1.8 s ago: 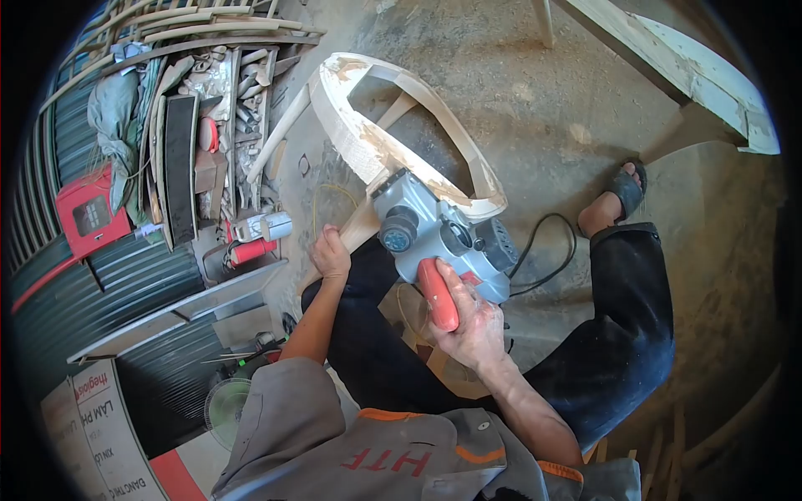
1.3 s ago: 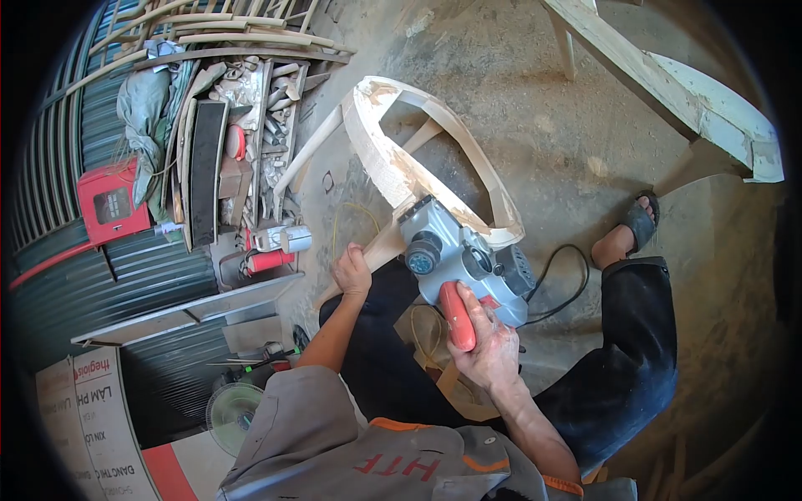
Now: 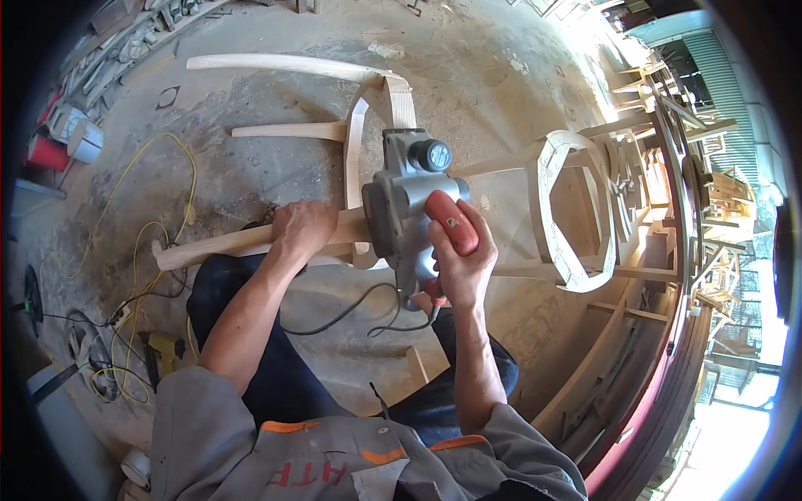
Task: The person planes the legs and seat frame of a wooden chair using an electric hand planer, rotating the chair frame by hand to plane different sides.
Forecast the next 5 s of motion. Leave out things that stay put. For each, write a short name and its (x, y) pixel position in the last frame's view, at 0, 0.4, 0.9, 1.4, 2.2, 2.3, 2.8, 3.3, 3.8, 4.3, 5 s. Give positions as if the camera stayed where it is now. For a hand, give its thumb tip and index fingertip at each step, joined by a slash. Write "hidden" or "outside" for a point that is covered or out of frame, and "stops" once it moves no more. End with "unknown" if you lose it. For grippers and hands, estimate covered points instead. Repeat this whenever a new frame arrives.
grey electric hand planer with red handle: (416, 213) (414, 194) (412, 155) (413, 98) (417, 236) (417, 231) (414, 202) (413, 148) (416, 96) (439, 147) (470, 314)
pale wooden chair frame: (357, 157) (355, 156) (352, 154) (347, 152) (355, 156) (355, 153) (352, 153) (347, 151) (342, 150) (355, 163) (371, 181)
left hand: (311, 235)/(314, 218) (324, 222)/(320, 217) (325, 222)/(322, 215) (327, 221)/(324, 216) (330, 209)/(325, 214) (329, 210)/(324, 214) (328, 213)/(322, 219) (327, 217)/(324, 215) (328, 216)/(327, 212) (328, 210)/(323, 212) (326, 203)/(293, 210)
right hand: (434, 225)/(454, 208) (436, 191)/(455, 176) (432, 127)/(444, 117) (421, 53)/(424, 56) (438, 256)/(460, 235) (437, 255)/(459, 235) (440, 207)/(459, 192) (436, 117)/(445, 107) (421, 53)/(426, 55) (464, 106)/(467, 114) (465, 305)/(466, 297)

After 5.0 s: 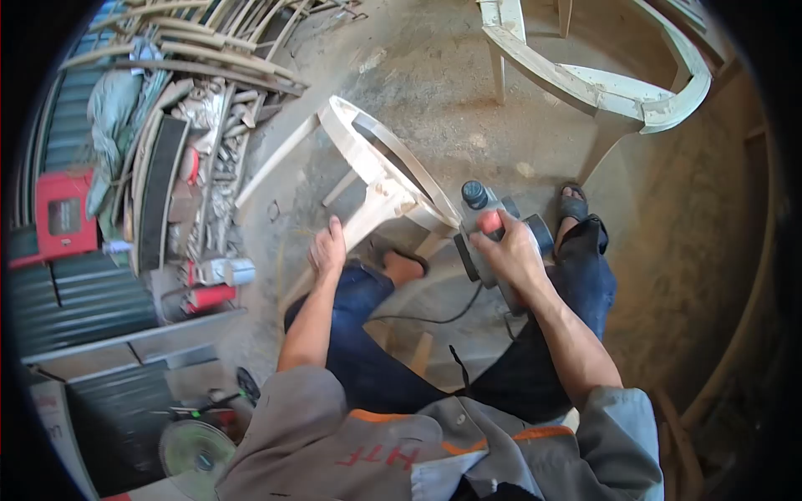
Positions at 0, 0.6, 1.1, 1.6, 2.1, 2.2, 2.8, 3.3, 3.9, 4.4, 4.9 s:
grey electric hand planer with red handle: (501, 240) (518, 211) (529, 209) (517, 200) (464, 212) (437, 210) (326, 234) (304, 188) (305, 148) (313, 198) (309, 139)
pale wooden chair frame: (370, 179) (369, 195) (369, 202) (370, 198) (352, 206) (354, 203) (327, 205) (310, 209) stops
left hand: (335, 221)/(334, 236) (327, 247)/(327, 257) (323, 253)/(323, 263) (322, 254)/(323, 263) (319, 251)/(323, 262) (303, 256)/(311, 266) (291, 267)/(295, 283) (293, 269)/(296, 283) (295, 265)/(299, 278) (300, 274)/(303, 284) (300, 273)/(303, 281)
right hand: (477, 235)/(492, 222) (501, 205)/(518, 191) (516, 213)/(537, 188) (502, 214)/(522, 186) (462, 217)/(481, 182) (438, 220)/(458, 181) (318, 229)/(337, 195) (286, 166)/(296, 148) (281, 127)/(285, 124) (298, 179)/(306, 163) (282, 114)/(286, 113)

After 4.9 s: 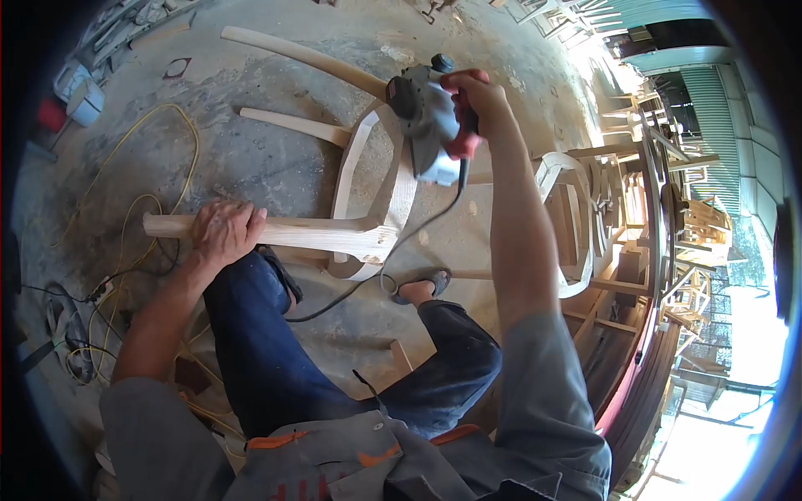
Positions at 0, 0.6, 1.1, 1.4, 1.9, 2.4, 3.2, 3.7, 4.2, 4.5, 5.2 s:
grey electric hand planer with red handle: (431, 121) (412, 233) (419, 194) (420, 175) (422, 151) (446, 134) (431, 182) (435, 125) (434, 96) (449, 142) (437, 299)
pale wooden chair frame: (353, 165) (344, 177) (347, 169) (344, 168) (346, 165) (367, 163) (354, 165) (359, 151) (367, 154) (370, 162) (350, 160)
left hand: (262, 211)/(248, 220) (260, 210)/(246, 219) (259, 214)/(247, 218) (261, 213)/(247, 220) (264, 210)/(249, 218) (267, 206)/(251, 215) (268, 202)/(253, 209) (271, 203)/(254, 211) (271, 200)/(255, 210) (271, 200)/(255, 207) (254, 194)/(237, 196)
right hand: (451, 83)/(451, 84) (436, 232)/(455, 211) (448, 188)/(455, 171) (450, 162)/(456, 148) (454, 126)/(455, 121) (470, 99)/(468, 102) (461, 161)/(459, 151) (455, 89)/(457, 92) (445, 57)/(449, 63) (481, 119)/(478, 125) (432, 296)/(433, 292)

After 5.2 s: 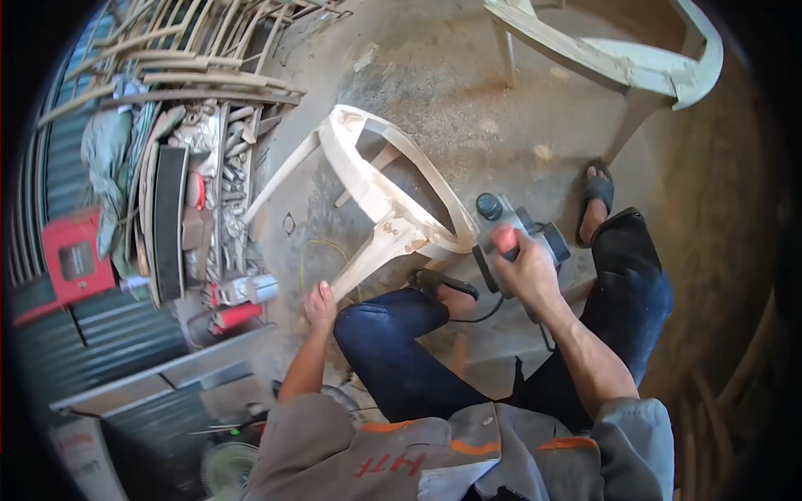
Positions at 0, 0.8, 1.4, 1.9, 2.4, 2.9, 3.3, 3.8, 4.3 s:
grey electric hand planer with red handle: (516, 248) (493, 223) (366, 240) (317, 176) (316, 129) (344, 133) (384, 136) (524, 290) (493, 294)
pale wooden chair frame: (376, 190) (350, 198) (272, 261) (305, 228) (296, 226) (287, 276) (278, 301) (288, 308) (305, 276)
right hand: (498, 254)/(510, 242) (490, 249)/(499, 210) (373, 262)/(386, 224) (286, 155)/(299, 143) (275, 114)/(286, 109) (278, 113)/(288, 101) (353, 108)/(366, 102) (522, 280)/(526, 275) (496, 311)/(493, 293)

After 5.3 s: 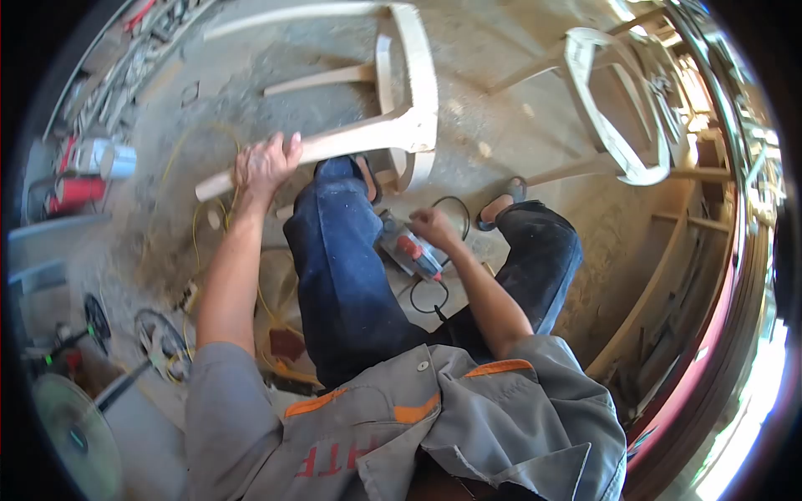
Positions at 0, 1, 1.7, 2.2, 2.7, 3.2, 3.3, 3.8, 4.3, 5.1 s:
pale wooden chair frame: (382, 94) (642, 469) (556, 155) (525, 117) (451, 112) (403, 80) (400, 84) (393, 70) stops
left hand: (297, 136)/(280, 148) (251, 354)/(249, 351) (432, 83)/(388, 66) (432, 69)/(412, 68) (444, 1)/(444, 26) (284, 68)/(296, 83) (280, 79)/(290, 94) (294, 269)/(266, 255) outside outside
right hand: (413, 227)/(413, 222) outside (558, 154)/(548, 147) (510, 147)/(494, 157) (520, 163)/(491, 165) (548, 94)/(543, 94) (561, 136)/(557, 134) (531, 224)/(540, 222) (541, 236)/(543, 233) (543, 238)/(547, 232)

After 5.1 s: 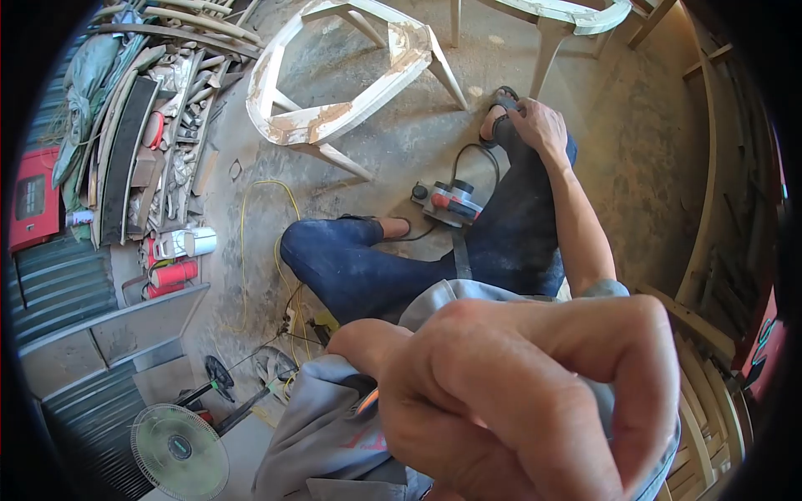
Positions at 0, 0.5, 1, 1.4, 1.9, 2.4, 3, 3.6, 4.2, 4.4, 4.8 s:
left hand: (339, 445)/outside (330, 233)/(449, 250) (304, 172)/(268, 153) (378, 130)/(333, 103) (377, 135)/(335, 110) (379, 137)/(338, 107) (381, 139)/(341, 107) (367, 126)/(335, 97) (359, 118)/(337, 97) stops
right hand: (510, 110)/(520, 106) (513, 107)/(521, 108) (513, 107)/(522, 108) (514, 100)/(526, 98) (515, 103)/(526, 101) (516, 103)/(527, 102) (519, 99)/(527, 100) (517, 104)/(525, 106) (434, 214)/(440, 197) (439, 213)/(443, 197) (428, 193)/(432, 188)

